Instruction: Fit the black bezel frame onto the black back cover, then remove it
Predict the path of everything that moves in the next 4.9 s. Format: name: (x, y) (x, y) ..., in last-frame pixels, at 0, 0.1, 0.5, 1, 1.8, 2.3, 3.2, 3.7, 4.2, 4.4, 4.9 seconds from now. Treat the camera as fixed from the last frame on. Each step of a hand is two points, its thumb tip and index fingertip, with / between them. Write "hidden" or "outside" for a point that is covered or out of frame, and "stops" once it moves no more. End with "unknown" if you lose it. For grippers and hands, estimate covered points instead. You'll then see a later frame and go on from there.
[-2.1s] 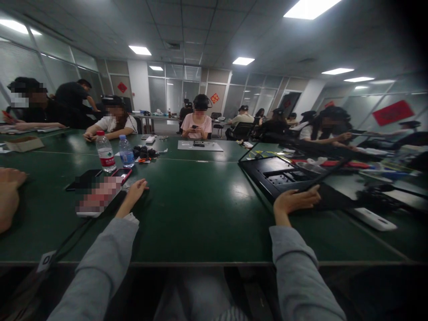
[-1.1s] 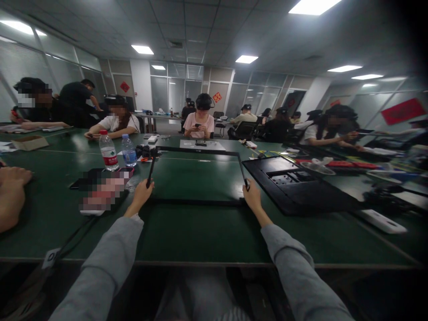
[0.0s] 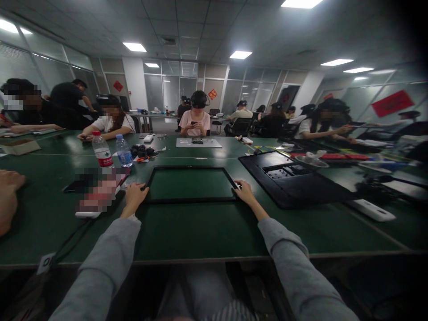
black rectangular bezel frame: (190, 184) (190, 183) (191, 182) (190, 183) (190, 183) (190, 183) (191, 180) (192, 167) (194, 164) (193, 164) (193, 172)
black plastic back cover: (290, 178) (290, 178) (290, 178) (290, 178) (290, 178) (290, 178) (290, 178) (279, 174) (217, 177) (196, 178) (193, 179)

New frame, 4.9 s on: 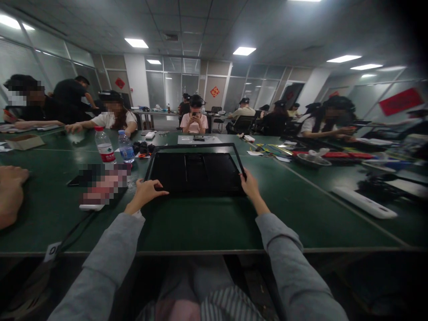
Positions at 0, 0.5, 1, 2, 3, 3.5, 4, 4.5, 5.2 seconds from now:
black rectangular bezel frame: (195, 168) (195, 173) (195, 173) (193, 174) (193, 175) (194, 177) (199, 176) (257, 168) (294, 175)
black plastic back cover: (195, 175) (195, 175) (195, 174) (193, 175) (193, 175) (194, 177) (199, 176) (257, 168) (294, 177)
left hand: (167, 191)/(161, 188) (169, 190)/(163, 190) (153, 180)/(151, 181) (150, 179)/(148, 180) (149, 177)/(148, 175) stops
right hand: (241, 175)/(241, 168) (243, 180)/(241, 173) (241, 180)/(241, 174) (238, 180)/(238, 174) (237, 179)/(237, 174) (237, 180)/(237, 174) (241, 178)/(240, 170) (276, 184)/(289, 183) (301, 197)/(326, 197)

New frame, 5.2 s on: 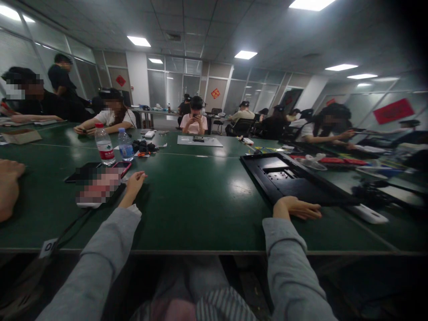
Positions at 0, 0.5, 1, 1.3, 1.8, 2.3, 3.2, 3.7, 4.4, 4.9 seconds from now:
black rectangular bezel frame: (291, 178) (262, 156) (209, 157) (197, 161) (191, 175) (191, 179) (194, 174) (189, 150) (189, 138) (197, 162)
black plastic back cover: (291, 180) (291, 180) (291, 180) (291, 180) (291, 180) (291, 180) (291, 180) (288, 178) (209, 171) (190, 173)
left hand: (145, 175)/(144, 173) (143, 175)/(145, 173) (149, 172)/(144, 168) (152, 171)/(150, 173) (147, 179)/(146, 179) (149, 181)/(147, 183) (166, 187)/(162, 186) (160, 175)/(156, 175) (160, 171)/(154, 173) (164, 182)/(159, 178)
right hand: (297, 200)/(321, 201) (265, 177)/(277, 166) (252, 173)/(262, 162) (242, 174)/(248, 169) (235, 184)/(233, 180) (237, 187)/(233, 181) (272, 181)/(287, 173) (288, 194)/(314, 201) (238, 185)/(241, 173) (250, 168)/(243, 173)

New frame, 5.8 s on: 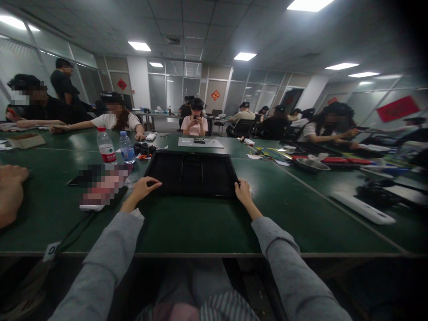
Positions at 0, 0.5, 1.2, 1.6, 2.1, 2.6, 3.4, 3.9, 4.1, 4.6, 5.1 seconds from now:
black rectangular bezel frame: (191, 174) (192, 174) (193, 177) (193, 177) (193, 178) (193, 181) (255, 173) (299, 181) (289, 175) (263, 159) (203, 162)
black plastic back cover: (191, 175) (192, 174) (193, 177) (193, 177) (193, 178) (193, 181) (255, 174) (299, 183) stops
left hand: (160, 184)/(157, 182) (150, 178)/(147, 177) stops

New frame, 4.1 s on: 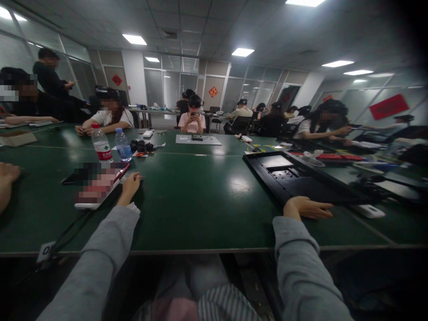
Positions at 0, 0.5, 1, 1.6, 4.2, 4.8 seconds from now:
black rectangular bezel frame: (285, 172) (261, 156) (201, 159) (192, 173) (190, 153) (189, 164)
black plastic back cover: (294, 179) (293, 180) (293, 180) (293, 180) (207, 167) (189, 167)
left hand: (138, 176)/(140, 173) (139, 176)/(138, 171) (148, 170)/(143, 166) (146, 178)/(145, 178) (159, 175)/(153, 175) (161, 179)/(157, 175)

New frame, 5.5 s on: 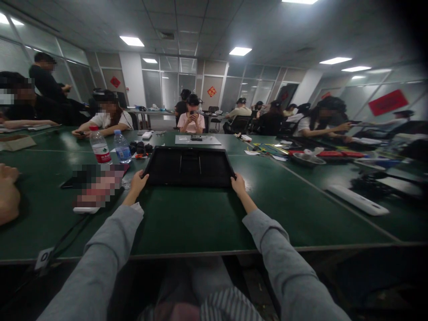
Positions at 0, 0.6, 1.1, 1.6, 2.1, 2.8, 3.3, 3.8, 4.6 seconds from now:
black rectangular bezel frame: (189, 167) (189, 169) (190, 172) (193, 176) (207, 169) (281, 172) (294, 176) (258, 150) (196, 173)
black plastic back cover: (189, 168) (189, 170) (190, 172) (193, 176) (207, 169) (281, 173) (294, 177) stops
left hand: (148, 175)/(144, 170) (148, 176)/(146, 175) (146, 176)/(143, 175) (149, 174)/(146, 183) (144, 177)/(144, 174) (147, 178)/(147, 175) (148, 179)/(148, 177) (147, 176)/(148, 174) (151, 177)/(150, 173)
right hand: (232, 177)/(231, 173) (239, 169)/(247, 162) (233, 176)/(235, 171) (237, 179)/(236, 173) (245, 178)/(247, 172) (278, 180)/(292, 175) (277, 176)/(288, 167) (264, 172)/(272, 161) (239, 182)/(241, 178)

